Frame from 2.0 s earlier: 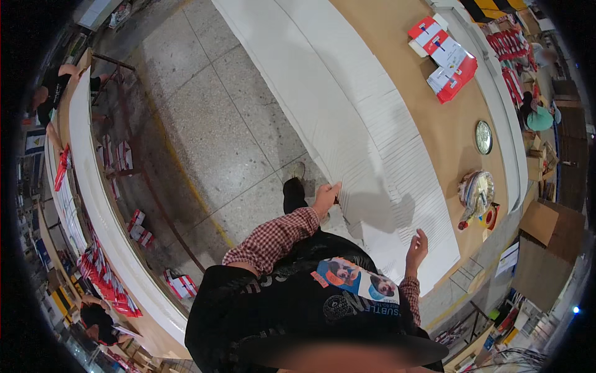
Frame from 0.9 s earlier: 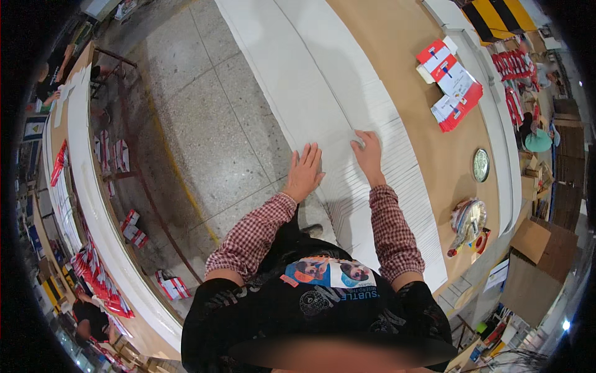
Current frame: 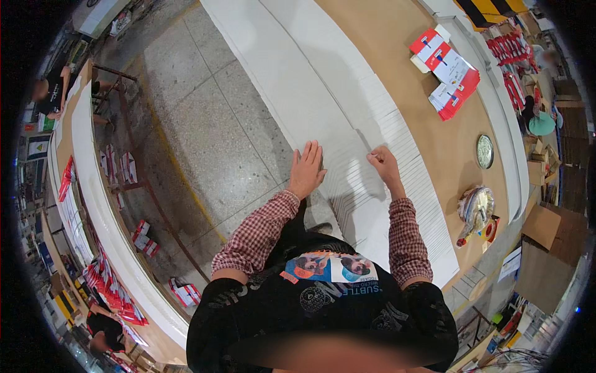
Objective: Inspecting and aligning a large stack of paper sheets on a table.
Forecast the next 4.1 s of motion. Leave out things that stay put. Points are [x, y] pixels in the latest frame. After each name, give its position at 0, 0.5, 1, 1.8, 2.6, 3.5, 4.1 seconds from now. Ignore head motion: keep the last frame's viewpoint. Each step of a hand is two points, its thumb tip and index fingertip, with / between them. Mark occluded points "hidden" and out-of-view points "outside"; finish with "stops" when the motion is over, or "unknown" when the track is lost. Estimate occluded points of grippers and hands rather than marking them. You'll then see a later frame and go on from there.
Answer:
left hand: [324, 172]/[320, 147] [322, 171]/[317, 146] [327, 180]/[325, 156] [326, 181]/[328, 157] unknown
right hand: [370, 154]/[373, 156] [359, 146]/[362, 151] [366, 162]/[374, 158] [360, 153]/[366, 162] [361, 160]/[372, 169] [363, 161]/[373, 169] [371, 174]/[380, 170]

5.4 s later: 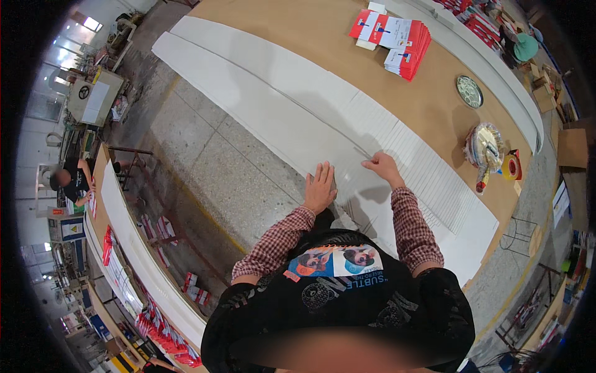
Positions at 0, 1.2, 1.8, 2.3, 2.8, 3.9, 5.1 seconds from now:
fanned stack of white cardboard sheets: [298, 140] [300, 138] [303, 139] [307, 144] [307, 146] [309, 148] [314, 149]
right hand: [364, 164]/[376, 164] [368, 169]/[380, 169] [366, 169]/[375, 171] [368, 172]/[378, 169] [362, 169]/[371, 173] [373, 173]/[386, 177] [385, 174]/[393, 174]

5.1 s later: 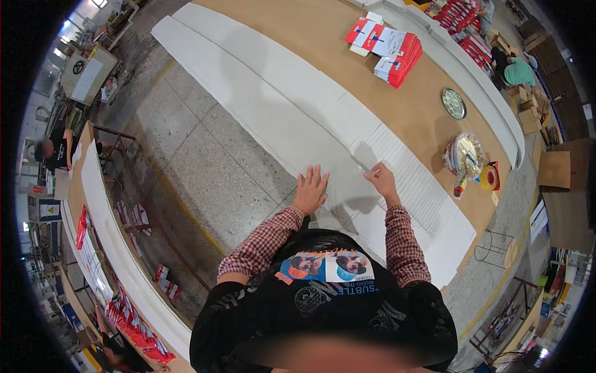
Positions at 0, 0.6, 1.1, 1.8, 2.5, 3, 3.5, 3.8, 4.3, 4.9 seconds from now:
fanned stack of white cardboard sheets: [298, 144] [298, 148] [297, 147] [317, 160] [342, 198] [356, 203] [339, 198] [332, 192] [325, 190] [321, 174]
left hand: [325, 197]/[327, 174] [325, 197]/[328, 173] [329, 205]/[334, 182] [341, 191]/[350, 172] [441, 197]/[447, 187] [444, 202]/[449, 197] [423, 178]/[423, 178] [426, 188]/[430, 185] [396, 154]/[397, 150] [352, 166]/[352, 166]
right hand: [365, 174]/[373, 175] [362, 176]/[372, 180] [366, 178]/[376, 179] [374, 188]/[381, 185] [381, 277]/[376, 260] [387, 279]/[389, 255] [382, 274]/[381, 249] [387, 278]/[385, 253] [367, 270]/[359, 246] [365, 255]/[361, 229]

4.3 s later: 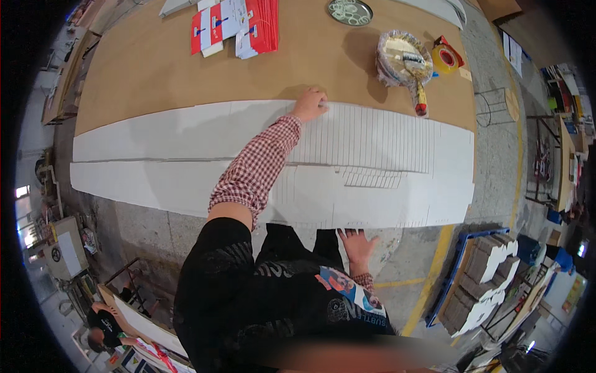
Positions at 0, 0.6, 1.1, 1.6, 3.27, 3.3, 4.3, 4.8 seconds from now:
fanned stack of white cardboard sheets: [291, 194] [271, 190] [261, 191] [260, 189] [253, 184] [253, 183] [260, 188] [244, 188]
left hand: [326, 108]/[324, 103] [290, 163]/[292, 161] [287, 171]/[299, 160] [292, 176]/[305, 165] [282, 180]/[298, 171] [283, 180]/[298, 170] [302, 180]/[314, 166] [259, 162]/[264, 155]
right hand: [381, 236]/[359, 218] [369, 227]/[348, 204] [327, 227]/[320, 219] [317, 221]/[314, 214] [307, 212]/[305, 206] [306, 212]/[304, 207] [338, 210]/[343, 211] [333, 229]/[326, 215]

